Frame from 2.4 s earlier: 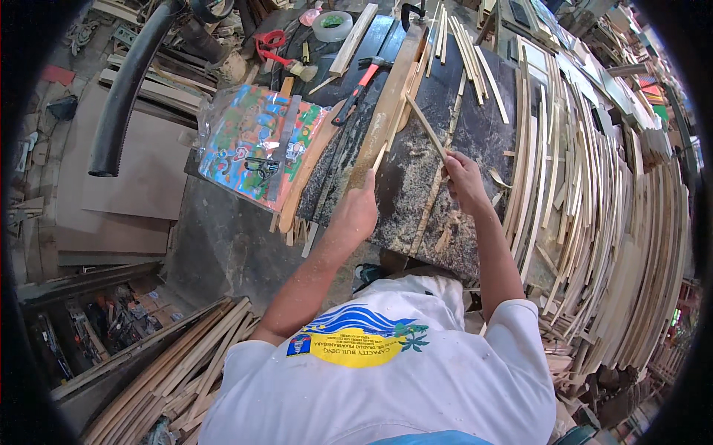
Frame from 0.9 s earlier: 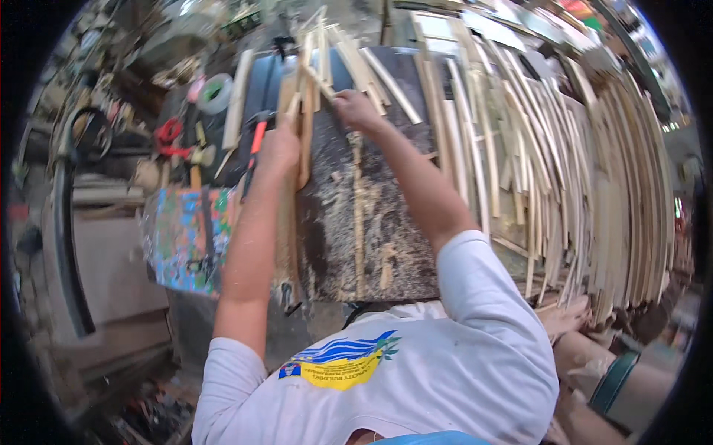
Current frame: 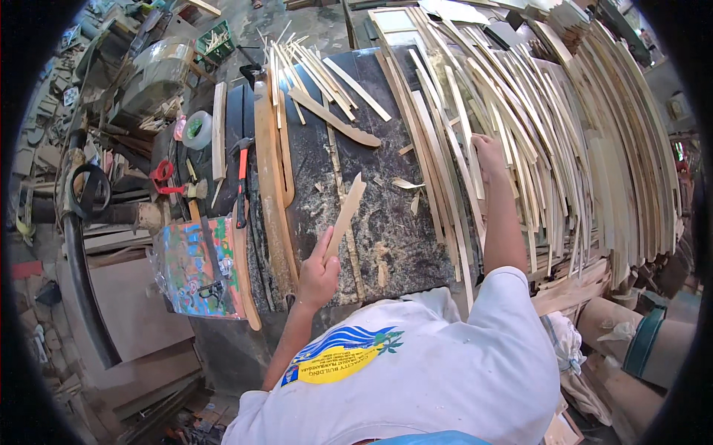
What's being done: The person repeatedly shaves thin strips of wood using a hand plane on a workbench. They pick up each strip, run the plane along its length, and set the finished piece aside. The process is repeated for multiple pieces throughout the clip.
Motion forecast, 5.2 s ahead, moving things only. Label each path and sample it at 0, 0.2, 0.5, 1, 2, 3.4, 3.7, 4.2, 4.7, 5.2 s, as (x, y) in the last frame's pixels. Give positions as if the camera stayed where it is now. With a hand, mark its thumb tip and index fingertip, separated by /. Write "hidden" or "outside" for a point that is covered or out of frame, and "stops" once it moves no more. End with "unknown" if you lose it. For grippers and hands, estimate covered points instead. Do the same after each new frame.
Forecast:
straight notched wooden push stick: (345, 217) (342, 231) (324, 258) (280, 308) (308, 327) (304, 308) (301, 300) (300, 297) (301, 292) (291, 256)
curved wooden push stick: (333, 121) (333, 121) (333, 121) (333, 121) (333, 121) (333, 121) (333, 121) (328, 141) (315, 215) (304, 175)
thin wood strip: (460, 117) (460, 138) (416, 176) (303, 245) (291, 235) (286, 211) (277, 211) (278, 206) (280, 206) (270, 172)
left hand: (333, 259)/(328, 229) (332, 274)/(326, 242) (321, 304)/(313, 275) (297, 350)/(279, 327) (314, 365)/(301, 343) (316, 345)/(302, 321) (311, 337)/(299, 314) (311, 338)/(300, 315) (312, 330)/(301, 309) (300, 292)/(288, 270)
right hand: (471, 137)/(466, 137) (468, 146)/(461, 146) (423, 187)/(413, 183) (311, 257)/(314, 254) (301, 223)/(303, 216) (299, 223)/(303, 218) (303, 203)/(306, 195) (351, 162)/(353, 156) (348, 231)/(343, 223) (333, 188)/(330, 185)

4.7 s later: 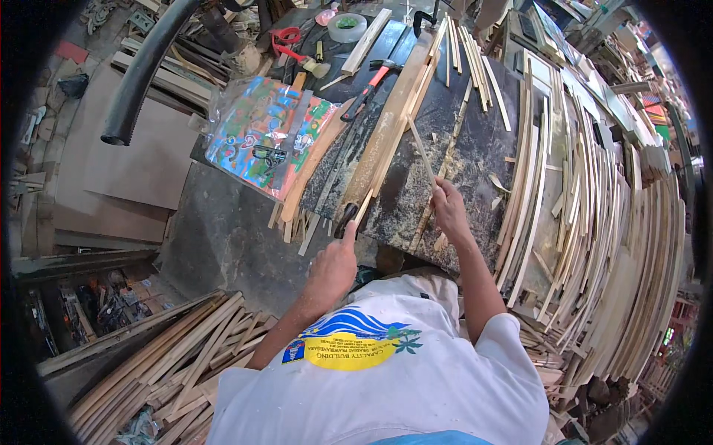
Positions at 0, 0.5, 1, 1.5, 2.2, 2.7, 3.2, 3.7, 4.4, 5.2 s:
straight notched wooden push stick: (362, 209) (377, 171) (395, 129) (408, 100) (445, 71) (437, 153) (392, 169) (339, 211) (364, 199) (369, 187)
curved wooden push stick: (423, 154) (433, 119) (442, 88) (448, 69) (476, 126) (476, 126) (476, 126) (476, 126) (476, 126) (437, 137)
thin wood strip: (402, 125) (415, 95) (426, 71) (435, 54) hidden hidden hidden hidden hidden hidden
thin wood strip: hidden hidden hidden hidden (553, 126) (551, 127) (463, 146) (388, 153) (394, 137) (398, 127)
left hand: (347, 251)/(348, 226) (362, 208)/(363, 183) (382, 159)/(381, 138) (394, 119)/(395, 104) (424, 91)/(431, 70) (413, 177)/(417, 155) (368, 208)/(369, 179) (325, 255)/(321, 223) (349, 244)/(350, 215) (353, 230)/(355, 202)
right hand: (436, 186)/(432, 179) (446, 146)/(439, 143) (453, 110)/(448, 108) (455, 87)/(452, 88) (496, 142)/(496, 144) (539, 143)/(540, 145) (444, 192)/(446, 186) (376, 183)/(384, 177) (386, 160)/(391, 157) (452, 169)/(453, 161)

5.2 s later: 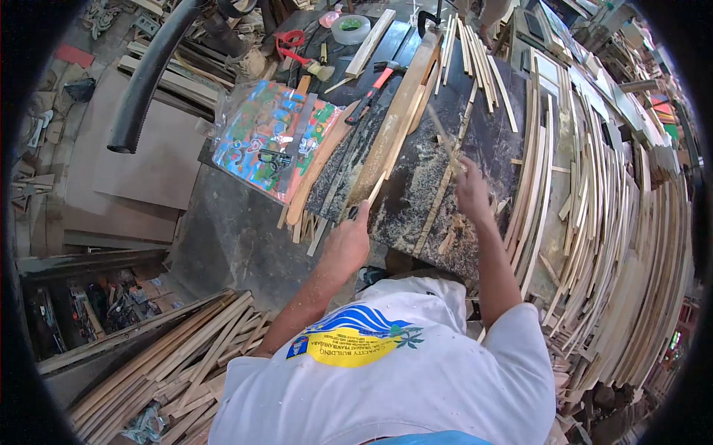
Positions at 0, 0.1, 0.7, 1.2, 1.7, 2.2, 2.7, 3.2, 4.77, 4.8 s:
straight notched wooden push stick: (375, 189) (376, 188) (386, 167) (400, 135) (411, 108) (422, 73) (460, 110) (435, 199) (337, 231) (335, 231)
curved wooden push stick: (444, 139) (432, 152) (433, 133) (441, 106) (449, 83) (449, 62) (484, 139) (488, 155) stops
thin wood strip: (403, 130) (405, 130) (413, 113) (423, 87) (435, 66) (448, 47) hidden hidden hidden hidden
thin wood strip: hidden hidden hidden hidden hidden hidden hidden (580, 202) (391, 171) (390, 171)
left hand: (359, 232)/(361, 204) (359, 232)/(360, 204) (370, 206)/(370, 179) (386, 167)/(386, 145) (398, 132)/(399, 116) (412, 90)/(413, 77) (432, 134)/(439, 110) (403, 223)/(413, 198) (322, 270)/(321, 242) (322, 271)/(320, 243)
right hand: (459, 171)/(461, 163) (446, 184)/(447, 175) (446, 159)/(442, 153) (453, 130)/(447, 124) (459, 102)/(453, 102) (455, 79)/(452, 79) (495, 170)/(497, 167) (570, 220)/(573, 223) (382, 197)/(389, 194) (384, 194)/(390, 190)

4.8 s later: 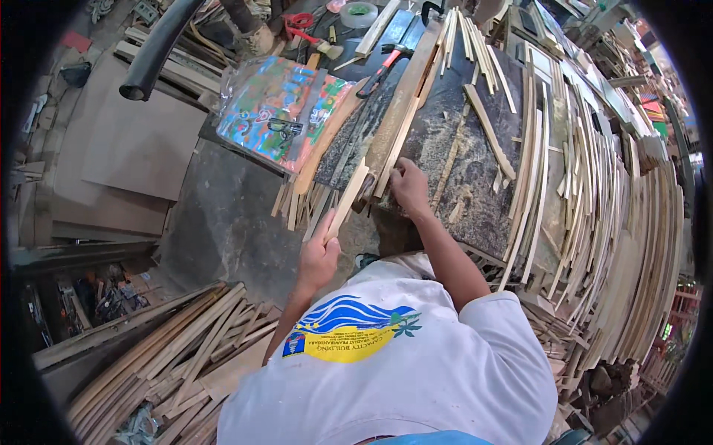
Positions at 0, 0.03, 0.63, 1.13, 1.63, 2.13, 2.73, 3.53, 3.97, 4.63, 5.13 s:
straight notched wooden push stick: (348, 200) (345, 200) (376, 183) (387, 159) (386, 160) (388, 156) (400, 128) (418, 88) (424, 67) (461, 72) (447, 153)
curved wooden push stick: (489, 131) (489, 131) (489, 131) (489, 131) (477, 116) (435, 123) (443, 97) (450, 67) (453, 53) (488, 123) (488, 123)
thin wood strip: (398, 146) (396, 146) (408, 118) (413, 108) (415, 105) (416, 103) (424, 81) (438, 53) (444, 41) hidden hidden
left hand: (333, 241)/(330, 213) (332, 242)/(329, 214) (357, 228)/(361, 199) (372, 205)/(372, 176) (372, 203)/(372, 174) (373, 198)/(373, 172) (387, 162)/(387, 139) (405, 111)/(404, 97) (414, 83)/(413, 75) (442, 90)/(446, 71) (422, 173)/(428, 152)
right hand: (389, 171)/(395, 168) (390, 167)/(395, 165) (403, 134)/(407, 131) (407, 123)/(409, 121) (485, 150)/(489, 148) (448, 152)/(444, 145) (454, 122)/(450, 118) (459, 85)/(454, 86) (460, 69)/(457, 69) (516, 148)/(518, 147) (567, 168)/(570, 171)

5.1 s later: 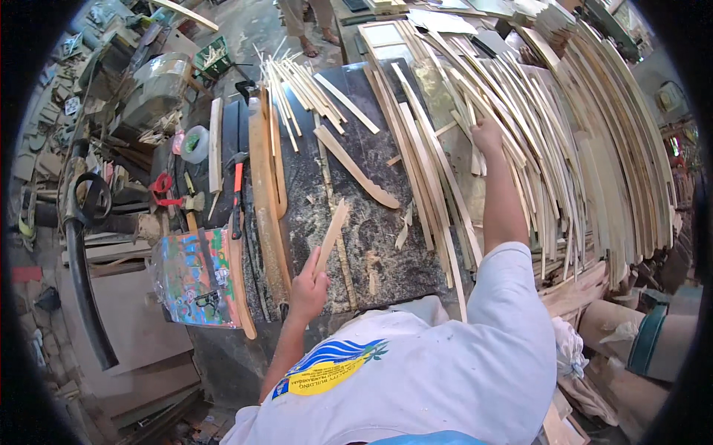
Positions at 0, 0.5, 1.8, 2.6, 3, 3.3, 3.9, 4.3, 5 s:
straight notched wooden push stick: (331, 236) (323, 258) (293, 307) (284, 272) (283, 271) (282, 263) (268, 203) (264, 172) (299, 153)
curved wooden push stick: (354, 170) (354, 170) (354, 170) (354, 170) (312, 195) (300, 214) (285, 156) (284, 133) (343, 157)
thin wood strip: (472, 122) (416, 170) (281, 230) (270, 214) (269, 214) (268, 206) (258, 157) (257, 127) hidden
left hand: (320, 274)/(315, 248) (320, 297)/(312, 270) (303, 348)/(290, 325) (296, 309)/(284, 287) (295, 310)/(282, 287) (293, 301)/(280, 278) (275, 232)/(267, 217) (265, 199)/(261, 182) (290, 195)/(285, 167)
right hand: (471, 127)/(476, 126) (422, 199)/(415, 199) (295, 242)/(297, 235) (306, 205)/(307, 197) (349, 214)/(350, 208) (333, 228)/(330, 223) (309, 168)/(310, 165) (303, 141)/(304, 142) (409, 153)/(408, 152)

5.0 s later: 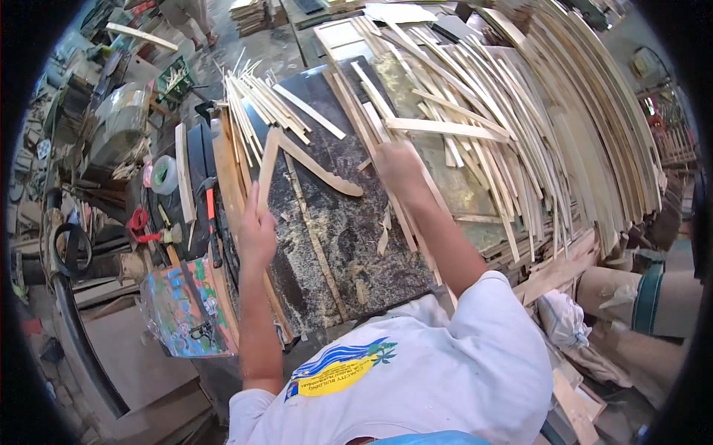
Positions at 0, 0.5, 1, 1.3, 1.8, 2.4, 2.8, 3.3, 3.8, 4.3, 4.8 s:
straight notched wooden push stick: (267, 169) (296, 243) (279, 292) (270, 329) (284, 322) (272, 300) (271, 298) (271, 294) (260, 265) (249, 239) (248, 235)
curved wooden push stick: (319, 169) (319, 169) (319, 169) (319, 169) (319, 169) (319, 169) (289, 210) (276, 233) (268, 219) (266, 212) (260, 178)
thin wood strip: hidden (469, 109) (313, 199) (272, 256) (262, 253) (247, 245) (248, 243) (249, 239) (239, 214) (232, 196) (231, 187)
left hand: (264, 214)/(255, 185) (294, 284)/(284, 254) (290, 332)/(273, 307) (289, 363)/(269, 343) (302, 358)/(286, 338) (289, 336)/(275, 315) (289, 336)/(275, 314) (289, 331)/(274, 311) (275, 300)/(261, 280) (260, 271)/(250, 250) (259, 266)/(249, 250)
right hand: (383, 153)/(382, 152) (479, 125)/(477, 124) (327, 231)/(328, 225) (279, 267)/(283, 261) (270, 245)/(274, 241) (293, 202)/(295, 192) (324, 222)/(323, 210) (310, 244)/(307, 236) (301, 228)/(301, 223) (299, 215)/(298, 212) (288, 182)/(289, 179)

